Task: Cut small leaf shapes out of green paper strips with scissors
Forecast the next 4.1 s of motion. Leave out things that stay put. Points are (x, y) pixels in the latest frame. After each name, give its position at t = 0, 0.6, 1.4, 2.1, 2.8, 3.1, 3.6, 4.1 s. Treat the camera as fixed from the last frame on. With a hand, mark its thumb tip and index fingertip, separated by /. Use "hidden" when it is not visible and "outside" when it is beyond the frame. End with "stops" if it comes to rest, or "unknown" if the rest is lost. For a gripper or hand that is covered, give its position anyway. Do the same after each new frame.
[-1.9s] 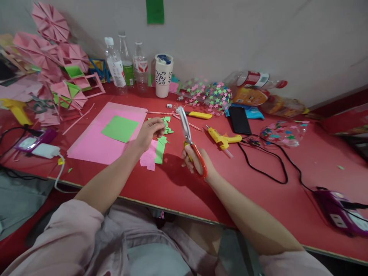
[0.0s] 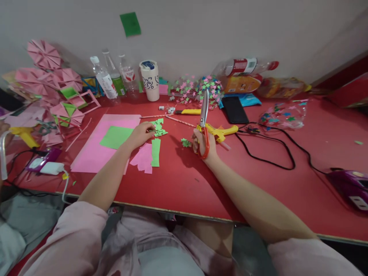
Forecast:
red-handled scissors: (204, 127) (203, 126) (185, 139) (188, 136) (194, 125) (181, 129) (180, 141) (177, 146)
long green paper strip: (156, 153) (156, 151) (166, 139) (161, 138) (140, 120) (140, 117) (133, 122) (134, 124)
left hand: (154, 133)/(154, 132) (156, 146)/(152, 141) (160, 134)/(157, 131) (174, 148)/(174, 155) (158, 126)/(159, 130) (160, 122)/(162, 129) (153, 123)/(156, 130) (155, 125)/(158, 136)
right hand: (194, 127)/(194, 137) (192, 128)/(194, 137) (176, 146)/(183, 152) (177, 145)/(182, 150) (181, 129)/(192, 139) (171, 135)/(183, 143) (172, 148)/(184, 154) (170, 150)/(179, 159)

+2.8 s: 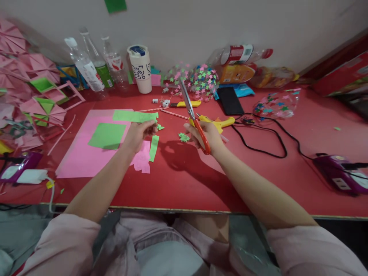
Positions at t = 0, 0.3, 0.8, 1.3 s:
red-handled scissors: (194, 119) (181, 124) (180, 137) (177, 142)
right hand: (181, 124)/(192, 134) (170, 131)/(183, 139) (171, 144)/(184, 150) (169, 148)/(179, 156)

